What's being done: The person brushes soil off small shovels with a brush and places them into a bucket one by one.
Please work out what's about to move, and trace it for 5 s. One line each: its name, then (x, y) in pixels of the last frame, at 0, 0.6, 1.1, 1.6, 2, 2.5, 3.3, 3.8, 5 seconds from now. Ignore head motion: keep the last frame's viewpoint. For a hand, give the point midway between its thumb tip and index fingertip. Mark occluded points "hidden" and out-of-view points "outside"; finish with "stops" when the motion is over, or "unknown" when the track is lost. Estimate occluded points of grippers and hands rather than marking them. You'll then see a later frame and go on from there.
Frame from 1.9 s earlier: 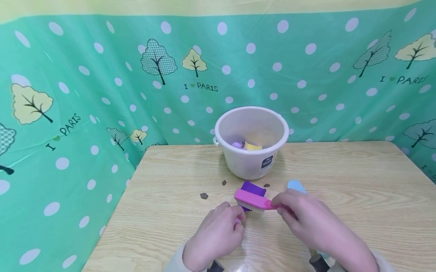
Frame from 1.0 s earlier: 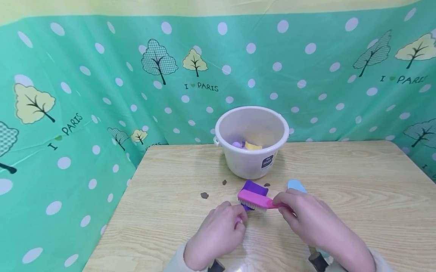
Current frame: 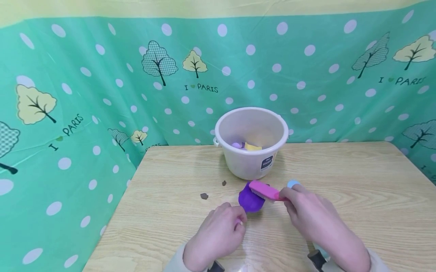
pink brush: (272, 194) (284, 184) (287, 182) (284, 183) (280, 186) (268, 191) (263, 194) (269, 190) (261, 192)
purple shovel with pink handle: (247, 206) (245, 202) (243, 200) (243, 201) (244, 202) (244, 200) stops
left hand: (240, 228) (239, 221) (238, 217) (239, 222) (238, 221) (238, 217) stops
right hand: (281, 203) (293, 196) (296, 194) (294, 196) (289, 198) (279, 203) (273, 208) (277, 204) (271, 204)

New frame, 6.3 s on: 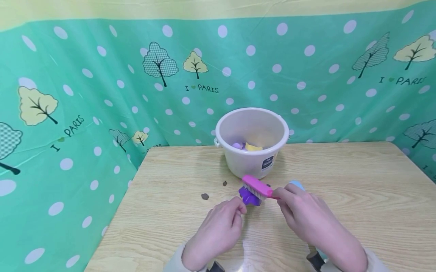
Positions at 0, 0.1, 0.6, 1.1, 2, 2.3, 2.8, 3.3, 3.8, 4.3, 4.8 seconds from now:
pink brush: (265, 190) (265, 190) (268, 190) (270, 189) (280, 188) (287, 182) (300, 175) (311, 166) stops
purple shovel with pink handle: (245, 199) (245, 199) (247, 200) (248, 200) (247, 198) (247, 197) (251, 198) (255, 196) (252, 176) (253, 143) (255, 136)
left hand: (240, 215) (240, 215) (241, 216) (242, 216) (241, 215) (242, 214) (242, 212) (243, 211) (239, 192) (242, 155) (246, 147)
right hand: (274, 202) (274, 202) (275, 201) (276, 200) (285, 197) (294, 192) (308, 185) (317, 178) stops

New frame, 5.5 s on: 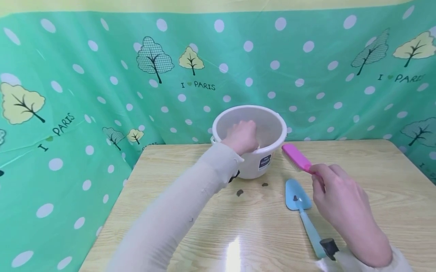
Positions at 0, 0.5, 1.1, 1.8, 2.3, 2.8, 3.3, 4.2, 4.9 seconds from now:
pink brush: (305, 164) (304, 164) (316, 161) (327, 160) (336, 162) (340, 165) (340, 165) (336, 165) (325, 166)
light blue shovel: (302, 211) (302, 211) (302, 211) (302, 211) (305, 211) (304, 210) (304, 211) (296, 208) (285, 207)
left hand: (253, 142) (252, 140) (259, 154) (283, 209) (301, 227) (317, 231) (320, 237) (296, 233) (276, 226)
right hand: (313, 176) (313, 176) (324, 174) (336, 173) (346, 174) (349, 176) (350, 176) (345, 176) (333, 177)

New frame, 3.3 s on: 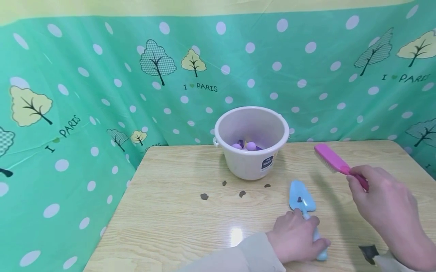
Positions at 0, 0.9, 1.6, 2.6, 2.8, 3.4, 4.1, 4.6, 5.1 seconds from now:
pink brush: (343, 166) (339, 166) (327, 167) (301, 177) (294, 180) (279, 189) (263, 201) stops
light blue shovel: (305, 212) (297, 209) (285, 208) (264, 206) (262, 207) (251, 205) (242, 201) stops
left hand: (323, 239) (298, 234) (278, 227) (254, 217) (251, 217) (241, 214) (234, 211) stops
right hand: (352, 177) (348, 177) (336, 178) (309, 189) (301, 192) (286, 201) (270, 212) (269, 214) (273, 213)

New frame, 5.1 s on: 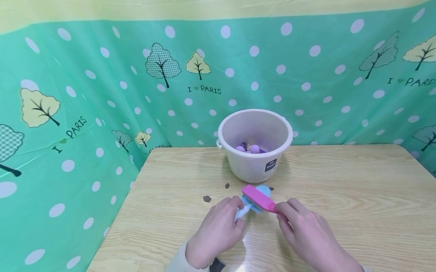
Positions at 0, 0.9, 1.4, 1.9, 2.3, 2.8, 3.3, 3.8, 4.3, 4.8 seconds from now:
pink brush: (268, 204) (279, 198) (268, 207) (269, 208) (274, 203) (279, 200) (283, 197) (266, 208) (278, 200) (290, 192)
right hand: (276, 216) (284, 208) (275, 220) (277, 221) (281, 216) (285, 211) (288, 207) (274, 221) (286, 212) (297, 203)

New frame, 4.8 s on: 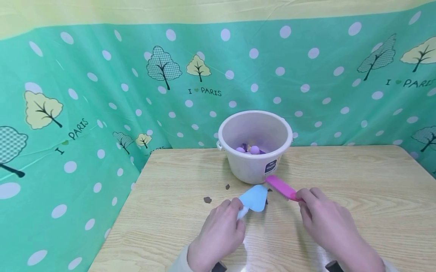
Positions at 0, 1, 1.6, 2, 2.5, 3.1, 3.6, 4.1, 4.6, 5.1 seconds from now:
pink brush: (290, 193) (289, 193) (286, 194) (284, 196) (275, 196) (266, 201) (272, 198) (272, 197) (276, 196) (273, 196)
right hand: (297, 203) (297, 203) (294, 206) (291, 207) (284, 209) (275, 216) (280, 212) stops

